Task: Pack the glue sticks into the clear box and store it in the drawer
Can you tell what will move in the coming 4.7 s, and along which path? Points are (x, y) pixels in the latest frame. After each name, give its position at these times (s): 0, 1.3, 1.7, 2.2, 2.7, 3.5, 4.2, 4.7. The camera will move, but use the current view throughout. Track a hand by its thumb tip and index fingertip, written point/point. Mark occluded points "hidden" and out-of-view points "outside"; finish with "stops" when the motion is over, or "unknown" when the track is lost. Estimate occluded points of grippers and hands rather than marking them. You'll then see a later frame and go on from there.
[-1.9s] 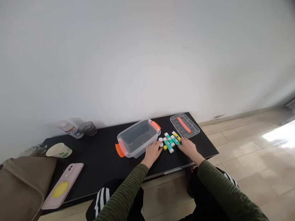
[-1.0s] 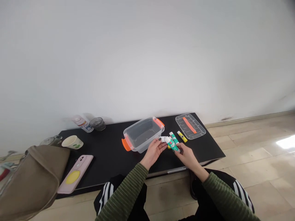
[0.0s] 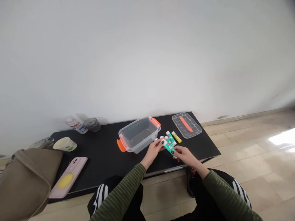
green glue stick: (170, 149) (182, 136) stops
green glue stick: (169, 142) (169, 142) (170, 142) (168, 146) (170, 147) (178, 137) (173, 138) (173, 138)
green glue stick: (171, 138) (171, 138) (171, 138) (171, 138) (171, 138) (171, 138) (164, 141) (166, 141)
white glue cap: (164, 142) (177, 131) stops
white glue cap: hidden hidden (160, 145) (160, 142) (163, 142) (174, 133) (170, 135) (170, 135)
left hand: (164, 142)/(166, 138) (161, 148)/(163, 145) (162, 146)/(163, 143) (158, 138)/(159, 138) (161, 140)/(161, 139) (159, 144)/(163, 138) (159, 145)/(161, 142) (160, 143)/(162, 139)
right hand: (172, 152)/(171, 153) (170, 147)/(172, 146) (171, 145)/(173, 145) (172, 151)/(171, 147) (171, 152)/(169, 148) (180, 141)/(182, 139) (167, 144)/(169, 143) (168, 145)/(169, 143)

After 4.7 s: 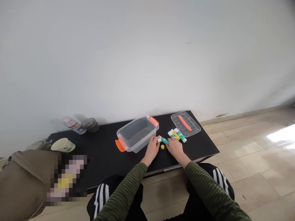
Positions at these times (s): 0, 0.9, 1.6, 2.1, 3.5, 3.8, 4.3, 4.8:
yellow glue stick: (176, 135) (176, 135) (176, 135) (176, 135) (173, 134) (168, 141) (169, 144) (164, 144)
yellow glue cap: (162, 147) (162, 147) (162, 147) (162, 147) (158, 141) (158, 139) (162, 141) (159, 139)
left hand: (159, 143)/(161, 138) (158, 136)/(160, 134) (161, 139)/(162, 134) (164, 149)/(162, 138) (161, 141)/(159, 141) (158, 137)/(158, 139) (162, 141)/(163, 140) (156, 144)/(155, 136)
right hand: (167, 144)/(168, 142) (173, 147)/(171, 143) (171, 150)/(168, 145) (169, 148)/(171, 145) (174, 137)/(176, 137) (170, 144)/(170, 143) (171, 146)/(169, 143) (166, 147)/(164, 145)

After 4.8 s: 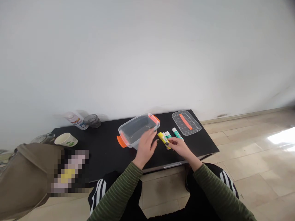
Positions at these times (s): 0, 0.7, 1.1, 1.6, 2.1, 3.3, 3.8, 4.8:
clear plastic box with orange latches: (139, 130) (142, 135) (144, 144) (144, 143) (144, 144) hidden (148, 144) (148, 144)
green glue stick: (166, 139) (166, 139) (166, 139) (166, 139) hidden (163, 131) (143, 148) (144, 155)
yellow glue stick: (165, 141) (161, 143) (135, 150) (136, 160) (135, 161) hidden (139, 163) (140, 161)
white glue cap: (164, 135) (164, 135) (164, 135) (164, 135) hidden (162, 125) (140, 145) (138, 152)
yellow glue cap: (160, 135) (158, 136) (130, 146) (134, 158) (132, 159) hidden (135, 158) (136, 158)
left hand: (156, 140)/(156, 133) (127, 142)/(122, 135) (128, 155)/(124, 149) (127, 152)/(124, 148) (127, 151)/(126, 145) unknown
right hand: (167, 144)/(165, 142) (163, 145)/(163, 143) (140, 153)/(141, 150) (141, 160)/(141, 158) (154, 141)/(152, 137) (162, 140)/(164, 132) (148, 154)/(149, 150) (171, 133)/(169, 129)

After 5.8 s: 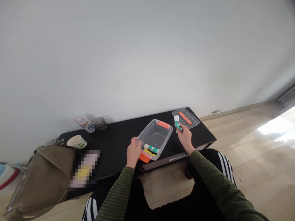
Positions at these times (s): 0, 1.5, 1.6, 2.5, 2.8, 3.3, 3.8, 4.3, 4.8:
clear plastic box with orange latches: (154, 140) (156, 140) (156, 140) (159, 137) (159, 136) (164, 136) (164, 135) stops
clear lid with orange handle: (186, 118) (186, 118) (186, 118) (186, 118) (186, 118) (186, 118) (186, 118) (185, 115) (189, 113)
green glue stick: hidden (178, 127) (178, 129) (180, 120) (163, 130) (164, 137) (166, 135) (169, 133) (171, 132)
green glue stick: (177, 124) (155, 145) (155, 144) (158, 140) (159, 138) (162, 136) stops
green glue stick: (152, 149) (152, 149) (152, 148) (154, 144) (155, 143) (158, 141) (158, 141) stops
yellow glue stick: (150, 153) (149, 152) (149, 152) (150, 147) (152, 146) (155, 144) (155, 143) (154, 142) (153, 141)
white glue cap: hidden (176, 125) (176, 125) (179, 115) (160, 128) (161, 133) (163, 131) (167, 129) (168, 129)
white glue cap: (177, 118) (151, 141) (151, 140) (155, 134) (156, 133) (160, 131) stops
white glue cap: (146, 146) (147, 145) (147, 144) (150, 139) (152, 138) (155, 136) stops
yellow glue cap: (145, 150) (145, 149) (145, 149) (148, 143) (149, 142) (153, 140) stops
left hand: (138, 143)/(139, 139) (139, 142)/(140, 137) (139, 142)/(141, 137) (143, 136)/(145, 132) (145, 135)/(148, 131) (149, 133)/(151, 129) (149, 133)/(149, 128) (148, 134)/(145, 133) (150, 134)/(147, 129)
right hand: (178, 129)/(178, 125) (179, 129)/(179, 128) (178, 132)/(179, 130) (179, 121)/(179, 118) (163, 132)/(164, 131) (166, 141)/(163, 138) (184, 125)/(182, 123) (186, 123)/(184, 123) (213, 110)/(212, 111)

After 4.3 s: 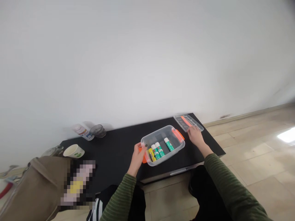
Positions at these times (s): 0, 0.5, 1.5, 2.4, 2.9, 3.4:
clear lid with orange handle: (188, 123) (192, 122) (164, 141) stops
left hand: (145, 145)/(142, 144) (147, 145)/(145, 140) (148, 144)/(143, 135) (149, 144)/(148, 142) (148, 145)/(146, 141) (149, 144)/(146, 139)
right hand: (190, 132)/(188, 132) (221, 120)/(219, 120) (175, 125)/(174, 130) (178, 139)/(179, 134) (178, 139)/(177, 132) (184, 139)/(183, 134)

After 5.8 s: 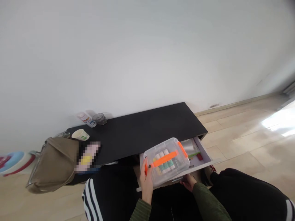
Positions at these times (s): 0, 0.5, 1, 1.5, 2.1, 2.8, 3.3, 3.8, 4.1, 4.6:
clear plastic box with orange latches: (165, 165) (164, 162) (158, 160) hidden hidden hidden hidden hidden (154, 157) hidden
clear lid with orange handle: (165, 160) (164, 159) (158, 157) hidden hidden hidden hidden hidden (154, 152) hidden
white drawer: (182, 176) (181, 173) (179, 171) (171, 150) (169, 149) (169, 149) (169, 149) (171, 154) (174, 162) (179, 179)
left hand: (149, 165)/(146, 159) (153, 161)/(151, 155) (154, 167)/(155, 161) (154, 178)/(153, 170) (136, 148)/(139, 137) (150, 152)/(148, 145) (149, 158)/(148, 148) (149, 159)/(148, 148) (155, 169)/(155, 157) (167, 197)/(172, 189)
right hand: (182, 172)/(181, 174) (181, 172)/(182, 173) (180, 165)/(181, 166) (170, 152)/(172, 152) (184, 140)/(181, 123) (170, 154)/(171, 152) (169, 148)/(172, 150) (170, 160)/(173, 160) (167, 159)/(167, 161) unknown

